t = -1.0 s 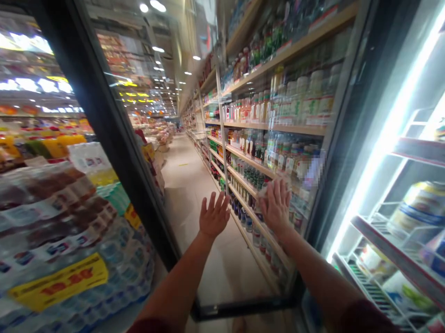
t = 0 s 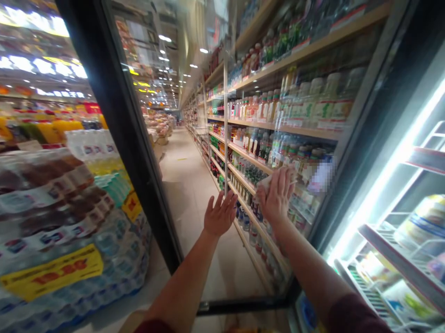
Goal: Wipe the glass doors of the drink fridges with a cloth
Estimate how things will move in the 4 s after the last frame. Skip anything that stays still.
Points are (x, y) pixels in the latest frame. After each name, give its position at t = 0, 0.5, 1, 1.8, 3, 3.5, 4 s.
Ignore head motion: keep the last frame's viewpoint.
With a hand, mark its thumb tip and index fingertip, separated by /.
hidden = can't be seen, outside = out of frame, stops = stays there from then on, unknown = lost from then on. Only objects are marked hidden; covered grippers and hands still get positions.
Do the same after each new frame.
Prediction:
small beige cloth: (275, 183) (283, 182) (283, 184) (290, 191) (293, 172) (278, 183) (301, 196)
right hand: (260, 190)/(276, 174) (268, 191)/(284, 175) (266, 191)/(282, 175) (276, 193)/(292, 178) (276, 184)/(292, 166) (260, 190)/(274, 173) (284, 200)/(302, 186)

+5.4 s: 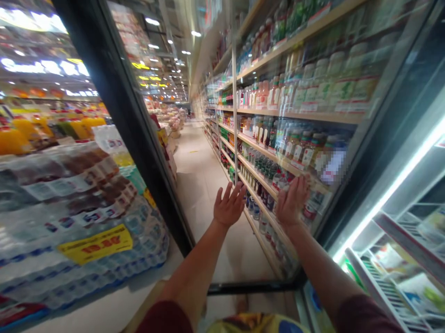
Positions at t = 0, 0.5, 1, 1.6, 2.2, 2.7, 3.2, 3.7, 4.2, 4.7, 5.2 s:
small beige cloth: (296, 188) (260, 224) (286, 198) (272, 167) (334, 183) (260, 157) (330, 182) (284, 180) (287, 181) (313, 183) (273, 169)
right hand: (281, 194)/(295, 180) (261, 229)/(250, 221) (271, 202)/(280, 188) (255, 182)/(261, 163) (319, 175)/(340, 165) (247, 172)/(247, 151) (308, 183)/(329, 172) (267, 188)/(275, 171) (273, 191)/(273, 175) (296, 184)/(313, 168) (257, 182)/(258, 162)

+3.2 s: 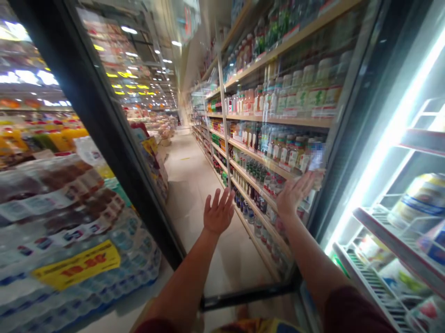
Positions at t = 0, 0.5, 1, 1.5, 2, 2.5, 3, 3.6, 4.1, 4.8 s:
small beige cloth: (310, 181) (269, 183) (271, 184) (295, 183) (258, 172) (302, 185) (281, 183) (263, 186) (240, 133) (256, 160)
right hand: (291, 184)/(309, 173) (254, 191)/(259, 174) (259, 193)/(259, 179) (280, 185)/(293, 169) (243, 186)/(243, 167) (285, 184)/(302, 170) (267, 192)/(271, 176) (253, 190)/(261, 173) (227, 149)/(238, 125) (243, 171)/(249, 153)

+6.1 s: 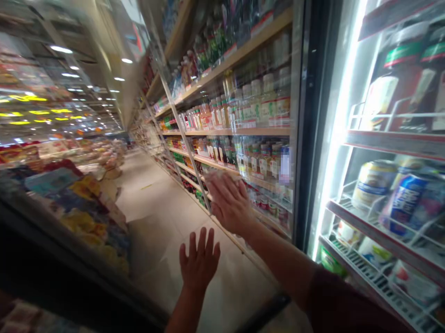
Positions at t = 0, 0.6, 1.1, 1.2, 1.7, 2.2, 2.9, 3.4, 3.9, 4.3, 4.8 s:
small beige cloth: (222, 183) (211, 186) (268, 183) (234, 192) (272, 192) (294, 197) (278, 215) (274, 228) (212, 185) (182, 220) (180, 280)
left hand: (216, 241)/(213, 230) (216, 241)/(212, 230) (217, 241)/(214, 231) (217, 241)/(213, 231) (218, 243)/(215, 233) (218, 241)/(214, 232) (215, 240)/(213, 229) (216, 242)/(214, 230) (215, 245)/(212, 236) (219, 255)/(201, 236) (205, 276)/(202, 261)
right hand: (217, 203)/(212, 183) (206, 205)/(196, 184) (255, 191)/(266, 173) (228, 206)/(228, 185) (260, 199)/(272, 182) (280, 202)/(292, 189) (265, 221)/(275, 206) (267, 234)/(264, 220) (204, 209)/(204, 183) (209, 224)/(194, 203) (220, 215)/(225, 193)

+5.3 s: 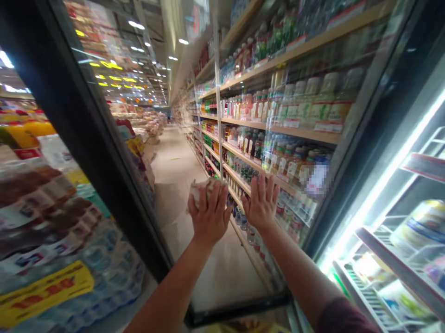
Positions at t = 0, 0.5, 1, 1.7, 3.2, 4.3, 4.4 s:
small beige cloth: (207, 191) (151, 183) (164, 195) (168, 197) (181, 212) (177, 193) (179, 217)
left hand: (230, 209)/(227, 191) (193, 199)/(177, 181) (196, 211)/(186, 195) (208, 206)/(192, 189) (205, 223)/(198, 207) (204, 210)/(193, 192) (203, 225)/(192, 210)
right hand: (243, 197)/(255, 179) (241, 202)/(250, 183) (243, 203)/(251, 185) (249, 204)/(249, 188) (235, 208)/(238, 190) stops

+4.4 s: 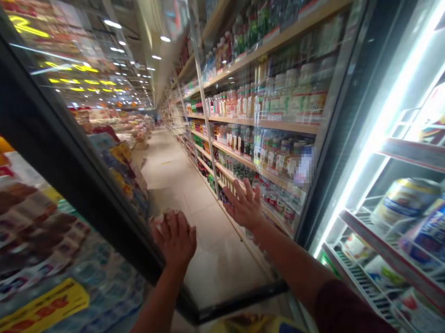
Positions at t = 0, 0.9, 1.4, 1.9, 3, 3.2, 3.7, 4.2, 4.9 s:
small beige cloth: (167, 222) (189, 200) (181, 193) (168, 234) (166, 213) (158, 200) (152, 218) (191, 204) (150, 225)
left hand: (193, 227)/(181, 214) (210, 214)/(203, 198) (205, 207)/(196, 191) (189, 233)/(177, 222) (191, 218)/(178, 205) (194, 207)/(177, 193) (184, 221)/(168, 209) (213, 214)/(201, 200) (184, 224)/(162, 216)

